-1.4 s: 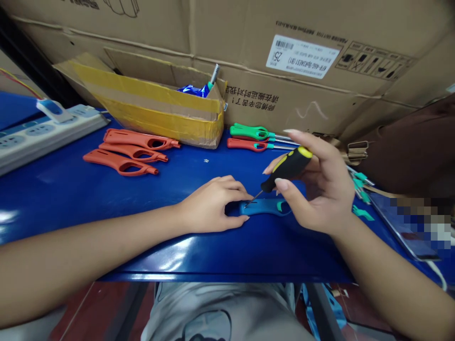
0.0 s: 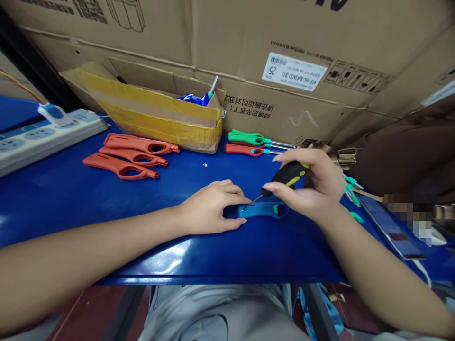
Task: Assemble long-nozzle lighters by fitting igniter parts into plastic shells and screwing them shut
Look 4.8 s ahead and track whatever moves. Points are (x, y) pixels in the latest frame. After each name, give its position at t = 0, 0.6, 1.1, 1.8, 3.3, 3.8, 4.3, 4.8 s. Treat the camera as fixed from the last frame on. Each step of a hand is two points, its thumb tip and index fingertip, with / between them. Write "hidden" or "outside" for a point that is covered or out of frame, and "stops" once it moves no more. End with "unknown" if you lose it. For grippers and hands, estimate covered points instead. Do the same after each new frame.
right hand: (265, 187)/(276, 162) (278, 194)/(274, 155) (269, 188)/(270, 156) (285, 180)/(279, 143) (280, 174)/(272, 143) (275, 184)/(272, 154) (272, 185)/(273, 163) (294, 184)/(268, 161)

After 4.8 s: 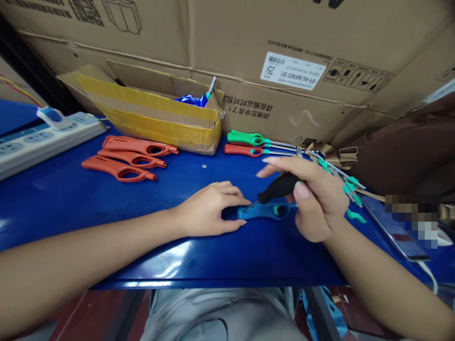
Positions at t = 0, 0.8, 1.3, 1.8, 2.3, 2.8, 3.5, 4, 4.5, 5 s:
black and yellow screwdriver: (277, 188) (274, 181) (281, 188) (271, 182) (272, 179) (277, 187) (275, 181) (270, 182) stops
right hand: (293, 185)/(266, 162) (283, 186)/(268, 154) (260, 192)/(270, 169) (278, 189)/(263, 160) (269, 185)/(264, 154) (262, 193)/(265, 166) (265, 188)/(263, 161) (270, 191)/(259, 158) (271, 189)/(259, 157) (258, 193)/(259, 169)

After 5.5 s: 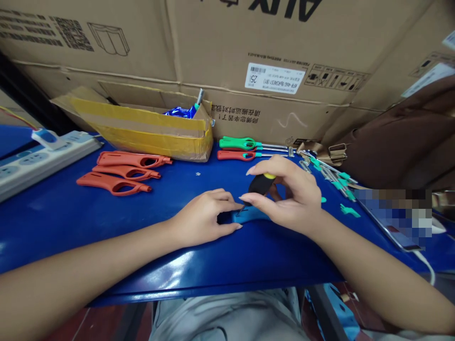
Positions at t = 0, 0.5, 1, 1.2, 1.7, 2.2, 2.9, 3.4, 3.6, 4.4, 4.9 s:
black and yellow screwdriver: (258, 187) (253, 185) (244, 190) (256, 178) (292, 160) (293, 169) (294, 173) stops
blue long-nozzle lighter: (250, 214) (250, 214) (243, 216) (251, 212) (250, 206) (251, 200) (243, 179) (247, 187) (244, 188) (238, 189) (240, 191)
small teal nozzle collar: hidden hidden hidden hidden hidden hidden (300, 175) (279, 184) (267, 190) (262, 188) (262, 190)
left hand: (240, 225)/(246, 213) (240, 225)/(246, 213) (240, 225)/(243, 216) (239, 224)/(244, 211) (241, 217)/(245, 199) (236, 206)/(247, 194) (228, 179)/(230, 180) (236, 196)/(237, 189) (235, 197)/(239, 190) (232, 197)/(233, 192) (231, 200)/(236, 192)
right hand: (245, 197)/(248, 175) (244, 198)/(243, 170) (242, 204)/(233, 176) (253, 190)/(254, 158) (296, 165)/(294, 161) (298, 174)/(294, 170) (301, 185)/(296, 178) (278, 191)/(273, 190) (266, 196)/(262, 197) (263, 192)/(260, 191) (263, 192)/(259, 190)

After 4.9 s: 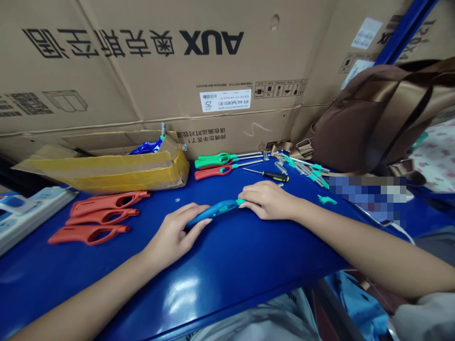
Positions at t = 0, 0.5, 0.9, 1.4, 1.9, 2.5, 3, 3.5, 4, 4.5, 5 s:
blue long-nozzle lighter: (217, 209) (225, 208) (224, 185) (222, 162) (221, 166) (213, 169) stops
small teal nozzle collar: (241, 202) (239, 202) (237, 180) (234, 158) (236, 163) stops
red lighter shell half: (88, 234) (88, 234) (88, 234) (88, 234) (88, 234) (88, 234) (88, 234) (115, 232) (145, 250) (179, 245) (220, 225)
red lighter shell half: (88, 237) (88, 237) (88, 237) (88, 237) (88, 237) (88, 237) (88, 237) (121, 241) (159, 245) (185, 243) (224, 225)
left hand: (209, 221)/(214, 211) (217, 221)/(222, 209) (226, 196)/(222, 185) (224, 169)/(221, 160) (223, 174)/(221, 164) (215, 200)/(219, 191) (161, 222)/(175, 219) (112, 236)/(128, 232) (178, 239)/(189, 225) (163, 251)/(171, 242) (219, 231)/(222, 217)
right hand: (240, 205)/(238, 203) (239, 205)/(240, 204) (240, 189)/(236, 180) (256, 180)/(255, 172) (255, 180)/(255, 173) (256, 181)/(256, 170) (241, 202)/(237, 199) (240, 202)/(235, 198) (241, 202)/(235, 199) (242, 203)/(236, 201) (241, 228)/(232, 205)

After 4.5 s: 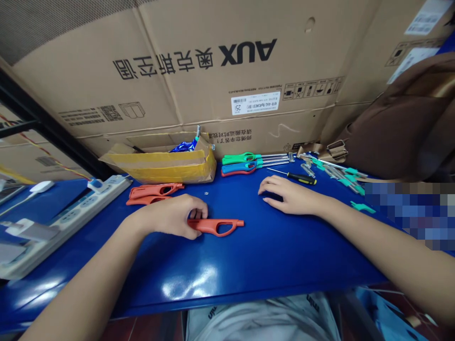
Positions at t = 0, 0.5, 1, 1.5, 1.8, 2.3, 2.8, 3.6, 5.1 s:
red lighter shell half: (213, 226) (248, 215) (249, 215) (250, 214) (253, 208) (263, 197) (257, 226) (252, 228) (253, 222)
red lighter shell half: (213, 229) (248, 218) (249, 218) (251, 217) (250, 217) (246, 208) (247, 207) stops
left hand: (196, 233)/(202, 226) (243, 223)/(246, 211) (237, 223)/(245, 210) (241, 221)/(243, 209) (241, 222)/(244, 204) (240, 216)/(242, 204) (237, 213)/(242, 210) (234, 224)/(246, 218) (237, 214)/(243, 213)
right hand: (265, 200)/(259, 198) (264, 223)/(255, 201) (259, 227)/(258, 211) (262, 224)/(262, 211) (267, 216)/(267, 205) (265, 193)/(267, 202) (265, 215)/(267, 220) (265, 221)/(263, 214) (265, 215)/(265, 215)

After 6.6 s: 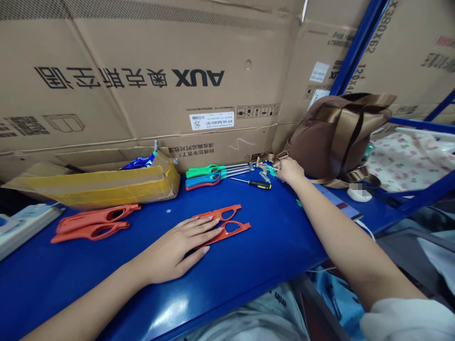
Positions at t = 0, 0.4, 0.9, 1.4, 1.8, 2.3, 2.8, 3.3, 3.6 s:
red lighter shell half: (220, 233) (220, 233) (200, 226) (199, 227) (201, 226) stops
metal nozzle with igniter wires: (276, 168) (263, 159) (229, 198) (228, 207) (228, 209) (228, 214) stops
left hand: (206, 249)/(226, 230) (201, 241)/(215, 225) (197, 228)/(202, 217) (192, 218)/(192, 215) (198, 224)/(202, 216) (197, 223)/(203, 219) stops
right hand: (273, 169)/(278, 164) (266, 164)/(264, 163) (234, 199)/(233, 200) (230, 208)/(229, 212) (229, 214)/(229, 214) (229, 217)/(218, 220) (229, 218)/(221, 218) (229, 217)/(226, 221) (229, 217)/(225, 219)

